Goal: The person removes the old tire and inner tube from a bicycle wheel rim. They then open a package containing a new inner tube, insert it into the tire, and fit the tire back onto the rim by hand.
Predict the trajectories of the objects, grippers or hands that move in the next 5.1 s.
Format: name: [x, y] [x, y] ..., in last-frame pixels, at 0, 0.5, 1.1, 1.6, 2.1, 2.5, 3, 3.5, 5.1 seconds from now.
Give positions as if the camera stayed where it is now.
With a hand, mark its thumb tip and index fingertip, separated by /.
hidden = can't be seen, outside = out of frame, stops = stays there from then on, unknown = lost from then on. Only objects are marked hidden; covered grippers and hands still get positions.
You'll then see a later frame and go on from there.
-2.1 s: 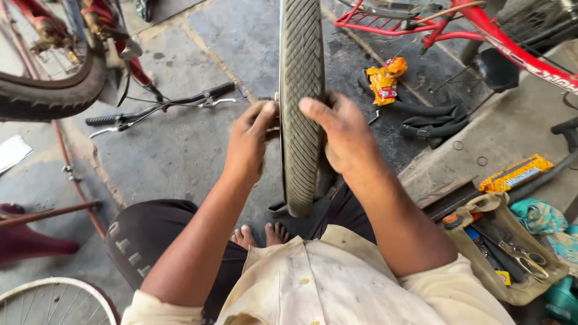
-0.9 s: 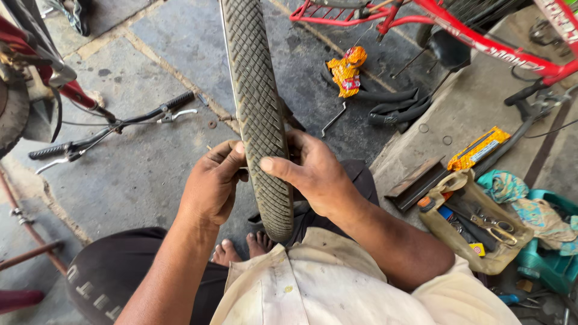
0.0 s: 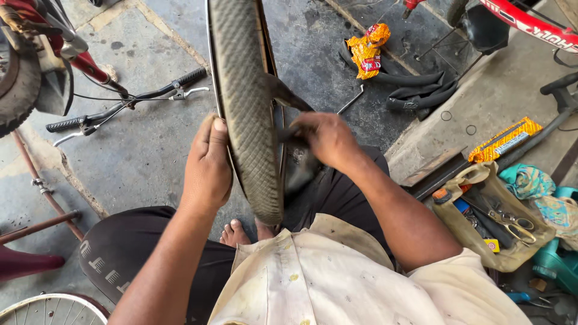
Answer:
bicycle wheel with worn treaded tire: [248, 95] [242, 98] [252, 92] [246, 79] [265, 67] [321, 65] [314, 62] [294, 63] [288, 98]
old limp black inner tube: [294, 126] [280, 141] [296, 137] [378, 102] [449, 72] [451, 123] stops
left hand: [215, 120]/[233, 117] [212, 111]/[226, 107] [219, 100]/[230, 112] [196, 83]/[216, 97] [228, 26]/[256, 48] [319, 23]/[327, 30] [300, 4]/[301, 8] [300, 157]/[296, 134] outside
right hand: [302, 129]/[296, 123] [268, 103]/[255, 100] [283, 123]/[264, 120] [433, 36]/[439, 34] [407, 34]/[420, 8] [328, 92]/[365, 40] [333, 94]/[353, 49] [306, 71]/[327, 31] [276, 118]/[336, 51]

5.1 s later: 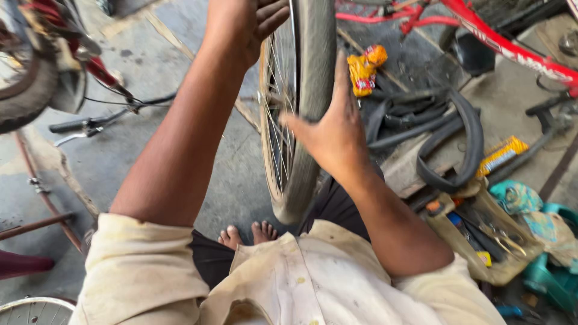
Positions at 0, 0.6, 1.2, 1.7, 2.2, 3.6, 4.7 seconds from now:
bicycle wheel with worn treaded tire: [296, 95] [292, 90] [275, 107] [244, 86] [253, 70] [248, 73] [253, 65]
left hand: outside [290, 151]/[277, 125] [244, 93]/[261, 108] [182, 21]/[191, 45] [200, 50]/[223, 53] [182, 16]/[197, 31] [192, 47]/[207, 62]
right hand: [287, 109]/[344, 49] [307, 83]/[315, 41] [322, 1]/[295, 1] [219, 183]/[207, 172] [289, 4]/outside [217, 190]/[210, 181] [233, 81]/[225, 79]

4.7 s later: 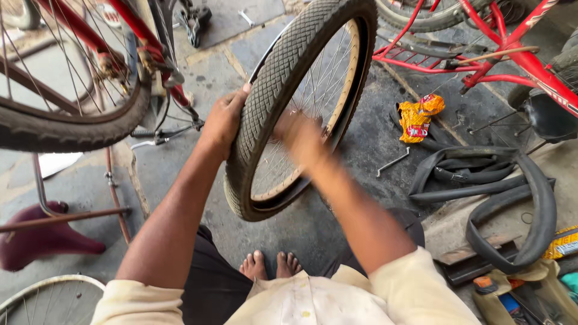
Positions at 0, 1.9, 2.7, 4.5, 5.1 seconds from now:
bicycle wheel with worn treaded tire: [300, 110] [377, 168] [364, 193] [366, 98] [320, 136]
left hand: [247, 90]/[258, 102] [338, 180]/[337, 175] [345, 254]/[338, 222] unknown
right hand: [278, 122]/[271, 119] [358, 89]/[376, 60] [382, 166]/[387, 164] [335, 124]/[337, 115] [335, 222]/[335, 210]

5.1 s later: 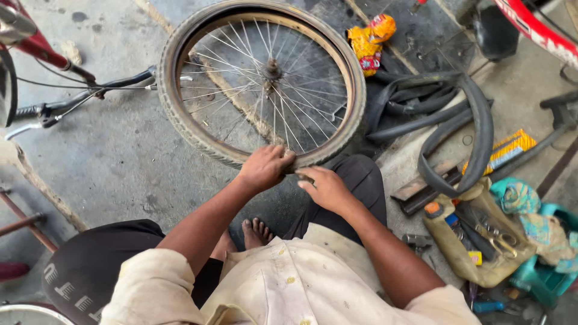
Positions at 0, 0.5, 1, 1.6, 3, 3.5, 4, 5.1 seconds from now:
orange plastic inner tube packet: [508, 150] [508, 150] [518, 152] [527, 142] [280, 201] [288, 204] [288, 190] [272, 201]
left hand: [285, 172]/[292, 154] [266, 136]/[293, 140] [175, 139]/[175, 143] [207, 170]/[207, 169] [286, 215]/[288, 186] [284, 184]/[285, 181] [279, 181]/[280, 175] [271, 190]/[269, 184]
right hand: [300, 183]/[298, 170] [289, 195]/[305, 157] [496, 157]/[501, 156] [517, 146]/[520, 154] [297, 199]/[293, 182] [290, 183]/[298, 174] [302, 185]/[307, 185] [280, 204]/[283, 189]

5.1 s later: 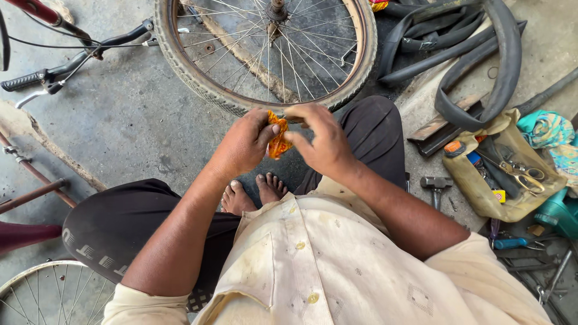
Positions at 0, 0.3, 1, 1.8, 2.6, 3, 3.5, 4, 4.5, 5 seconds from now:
orange plastic inner tube packet: [278, 135] [276, 142] [290, 135] [299, 126] [291, 126] [299, 117] [299, 130] [309, 99] [307, 107] [301, 105]
left hand: [276, 127]/[274, 123] [278, 122]/[271, 124] [286, 130]/[282, 122] [287, 118]/[290, 114] [281, 114]/[283, 113] [293, 114]/[288, 106] [295, 125]/[291, 123] [298, 125]/[288, 98] [302, 138]/[298, 125] [291, 121]/[273, 99]
right hand: [287, 137]/[289, 120] [279, 139]/[286, 130] [294, 127]/[297, 120] [299, 102]/[301, 104] [286, 111]/[289, 111] [298, 86]/[299, 94] [296, 98]/[298, 106] [321, 56]/[320, 67] [322, 61]/[319, 73] [332, 63]/[325, 76]

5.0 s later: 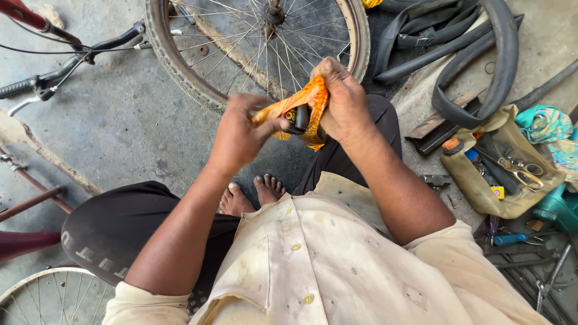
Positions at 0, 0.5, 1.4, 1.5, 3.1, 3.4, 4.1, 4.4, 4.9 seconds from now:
orange plastic inner tube packet: [298, 107] [284, 116] [318, 95] [305, 77] hidden hidden outside stops
new folded black inner tube: [302, 119] [305, 140] [401, 65] [421, 47] [227, 101] [227, 82] [226, 80] [186, 80] [272, 121]
left hand: [289, 123]/[270, 101] [265, 98]/[273, 105] [246, 100]/[237, 98] [224, 103]/[219, 102] [212, 73]/[221, 75] [179, 61]/[210, 58] [242, 84]/[216, 66] [191, 70]/[186, 65] [286, 128]/[275, 95]
right hand: [329, 63]/[322, 76] [312, 95]/[309, 81] [427, 66]/[438, 35] [463, 55]/[475, 29] unknown

